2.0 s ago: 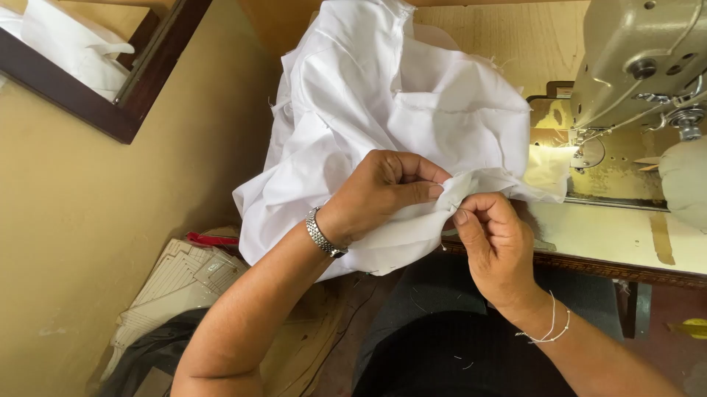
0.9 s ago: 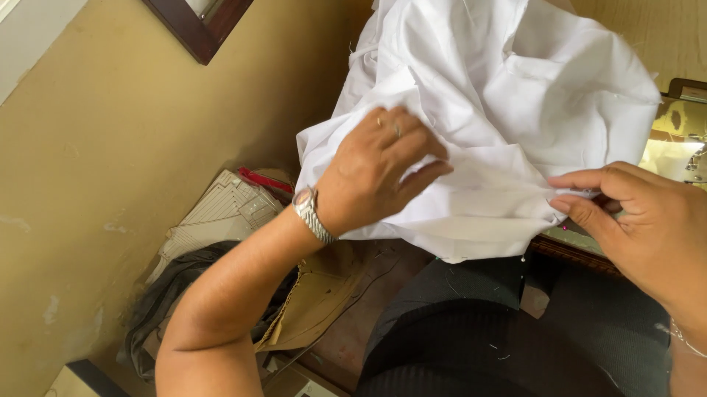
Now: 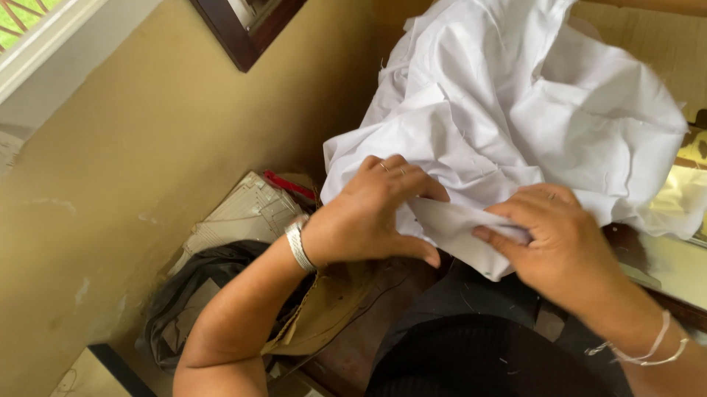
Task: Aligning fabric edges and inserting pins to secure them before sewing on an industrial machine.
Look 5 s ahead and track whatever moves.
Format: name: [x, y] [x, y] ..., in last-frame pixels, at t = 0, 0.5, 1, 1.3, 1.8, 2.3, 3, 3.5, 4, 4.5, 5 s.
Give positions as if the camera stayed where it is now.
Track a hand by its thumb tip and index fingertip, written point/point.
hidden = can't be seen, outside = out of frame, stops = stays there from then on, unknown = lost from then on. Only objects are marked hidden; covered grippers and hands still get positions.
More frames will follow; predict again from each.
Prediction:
white fabric garment: [503, 138] [494, 140] [481, 156] [468, 151] [481, 150] [494, 142] [497, 149] [493, 144] [507, 128] [505, 148] [517, 159]
left hand: [438, 269]/[442, 205] [446, 208]/[448, 191] [487, 275]/[466, 223] [499, 264]/[493, 248] [515, 269]/[505, 255] [544, 268]/[543, 249] [538, 287]/[542, 280] [478, 270]/[498, 262] [474, 188]/[456, 174] [409, 208]/[389, 186] [439, 134]/[421, 153]
right hand: [472, 245]/[482, 229] [546, 234]/[545, 205] [516, 239]/[526, 232] [528, 238]/[547, 208] [533, 276]/[577, 256] [548, 268]/[568, 258] [541, 274]/[541, 267] [508, 273]/[505, 252] [495, 235]/[490, 231] [581, 235]/[574, 231] [588, 226]/[589, 224]

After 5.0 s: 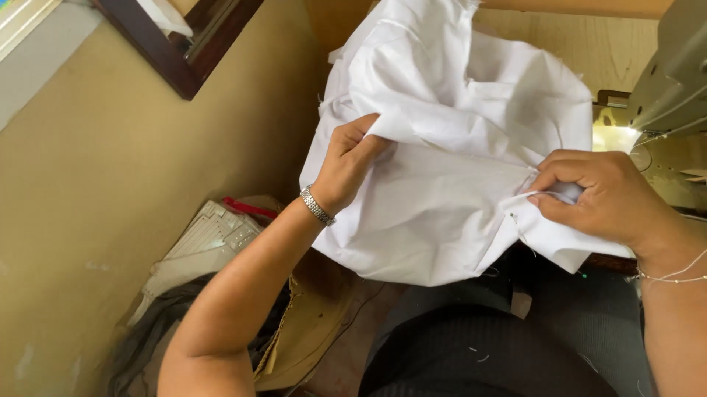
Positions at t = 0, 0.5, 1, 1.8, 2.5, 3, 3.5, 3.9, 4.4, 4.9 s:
white fabric garment: [458, 149] [455, 148] [458, 136] [454, 141] [457, 137] [457, 139] [458, 140] [452, 145] [445, 132] [449, 130]
left hand: [386, 134]/[372, 154] [421, 130]/[406, 146] [434, 174]/[434, 178] [434, 198]/[449, 196] [443, 218]/[444, 201] [438, 219]/[439, 203] [428, 218]/[429, 211] [468, 55]/[471, 10] [447, 181]/[446, 166] [460, 184]/[458, 172]
right hand: [530, 201]/[531, 199] [540, 216]/[540, 211] [463, 224]/[460, 218] [452, 216]/[467, 211] [458, 227]/[463, 205] [473, 229]/[487, 221] [455, 235]/[439, 189] [499, 65]/[502, 35] [495, 160]/[491, 151] [492, 160]/[482, 162]

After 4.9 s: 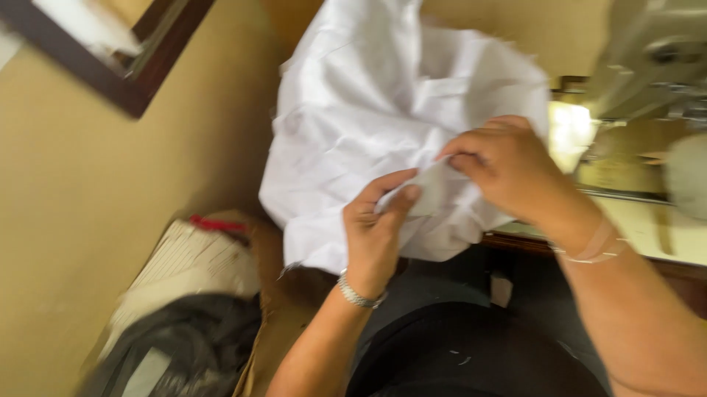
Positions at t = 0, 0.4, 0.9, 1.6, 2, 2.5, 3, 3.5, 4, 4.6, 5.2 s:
red-headed sewing pin: hidden hidden hidden [475, 216] [460, 204] [453, 205] [446, 215] [449, 212] [432, 202] [404, 204] hidden
left hand: [416, 190]/[415, 176] [423, 193]/[411, 184] [426, 191]/[414, 182] [440, 190]/[437, 175] [431, 192]/[430, 178] [433, 191]/[435, 182] [428, 185]/[430, 176] [433, 191]/[427, 181] [416, 186]/[410, 176] [384, 196]/[396, 196] [385, 183]/[421, 181]
right hand: [451, 159]/[442, 162] [662, 218]/[663, 211] outside [484, 224]/[490, 222] [470, 206]/[483, 209] [456, 204]/[467, 206] [463, 202]/[469, 212] [460, 208]/[467, 212] [449, 238]/[464, 205] [497, 183]/[491, 174] [477, 185]/[480, 168]

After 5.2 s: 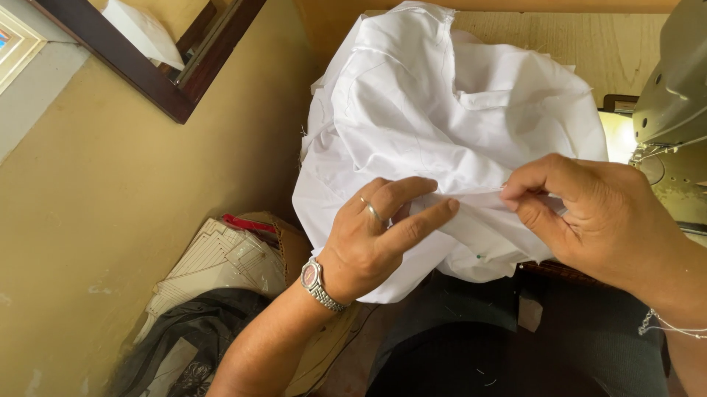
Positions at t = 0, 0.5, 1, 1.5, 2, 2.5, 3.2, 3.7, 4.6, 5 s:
left hand: [414, 201]/[451, 203] [403, 191]/[438, 194] [423, 197]/[440, 186] [422, 193]/[451, 197] [448, 202]/[455, 192] [439, 210]/[445, 202] [410, 210]/[444, 192] [405, 196]/[432, 209] [409, 199]/[416, 214] [414, 204]/[429, 219]
right hand: [509, 208]/[513, 191] [494, 204]/[510, 196] [471, 240]/[490, 195] [478, 212]/[478, 195] [512, 223]/[526, 207] [506, 204]/[532, 199] [494, 206]/[502, 193] [489, 210]/[503, 211] [498, 203]/[494, 228] [482, 204]/[489, 230]

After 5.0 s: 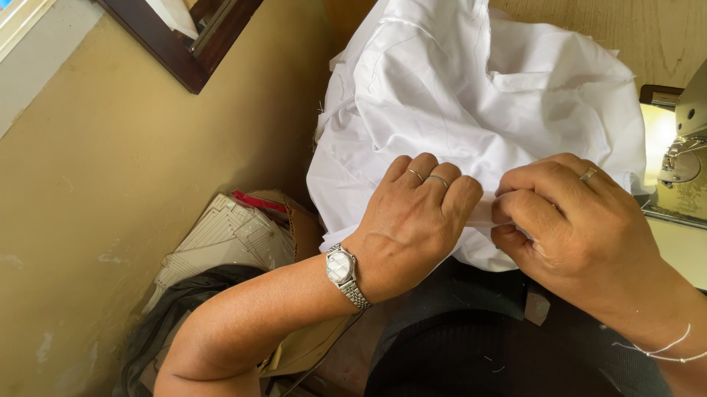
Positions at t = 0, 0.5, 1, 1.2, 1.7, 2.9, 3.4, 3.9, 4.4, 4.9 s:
white fabric garment: [475, 127] [480, 129] [472, 131] [451, 128] [494, 110] [445, 104] [465, 105] [459, 115] [461, 118] [472, 112]
red-headed sewing pin: hidden hidden [470, 201] [519, 186] [484, 164] hidden hidden hidden hidden hidden
left hand: [443, 187]/[458, 203] [458, 196]/[461, 208] [329, 199]/[326, 191] [330, 167]/[322, 153] [315, 141]/[275, 112] [503, 191]/[494, 169] [494, 209]/[487, 186] [458, 198]/[458, 210] [480, 216]/[481, 221] [476, 191]/[466, 205]
right hand: [514, 191]/[520, 218] [502, 192]/[526, 219] [547, 175]/[542, 160] [592, 160]/[599, 137] [536, 177]/[566, 140] [585, 132]/[569, 115] [501, 216]/[521, 202] [500, 224]/[496, 201] [511, 218]/[512, 199] [492, 228]/[506, 204]

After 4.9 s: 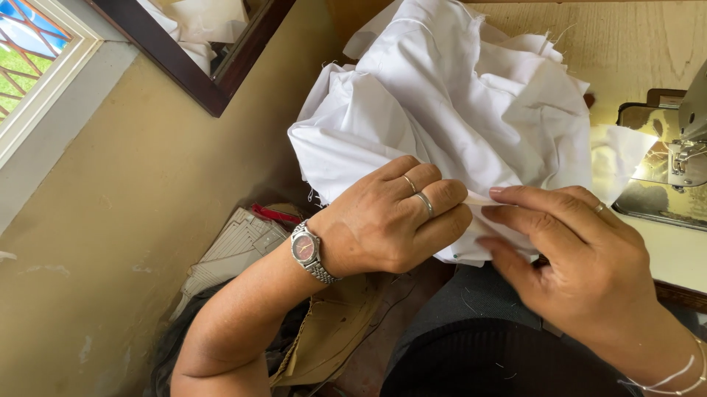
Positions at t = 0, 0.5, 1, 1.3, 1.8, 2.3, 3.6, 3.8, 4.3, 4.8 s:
white fabric garment: [453, 127] [449, 123] [446, 126] [445, 125] [442, 143] [429, 143] [450, 133] [447, 132] stops
left hand: [456, 199]/[450, 212] [448, 206]/[446, 209] [446, 221]/[453, 223] [438, 216]/[460, 203] [428, 232]/[433, 232] [435, 222]/[425, 222] [459, 221]/[462, 211] stops
right hand: [480, 234]/[493, 211] [484, 211]/[500, 223] [496, 207]/[510, 221] [502, 205]/[511, 195] [470, 230]/[470, 210] [467, 225]/[463, 201] [493, 233]/[525, 204] [490, 232]/[527, 216] [486, 234]/[515, 212] [496, 224]/[526, 222]

